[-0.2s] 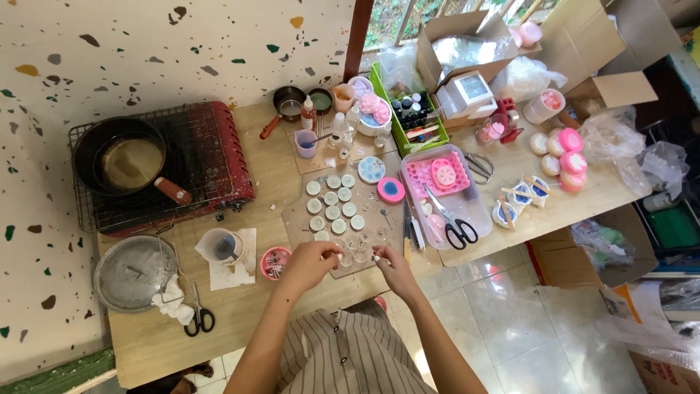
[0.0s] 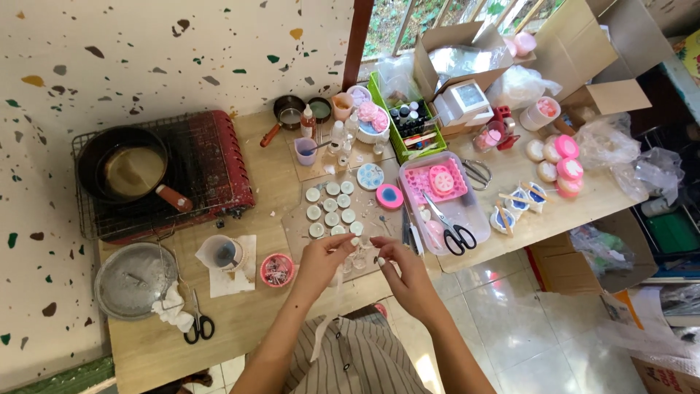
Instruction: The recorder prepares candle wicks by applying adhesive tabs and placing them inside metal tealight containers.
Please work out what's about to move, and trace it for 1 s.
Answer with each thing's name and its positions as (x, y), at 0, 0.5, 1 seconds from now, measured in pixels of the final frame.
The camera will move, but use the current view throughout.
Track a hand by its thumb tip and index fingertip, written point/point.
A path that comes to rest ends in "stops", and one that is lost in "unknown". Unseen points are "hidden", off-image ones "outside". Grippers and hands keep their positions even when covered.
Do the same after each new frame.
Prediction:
candle wick with metal base: (377, 260) (370, 246) (360, 242)
right hand: (383, 263)/(381, 258) (376, 254)/(375, 247) (366, 247)/(367, 239)

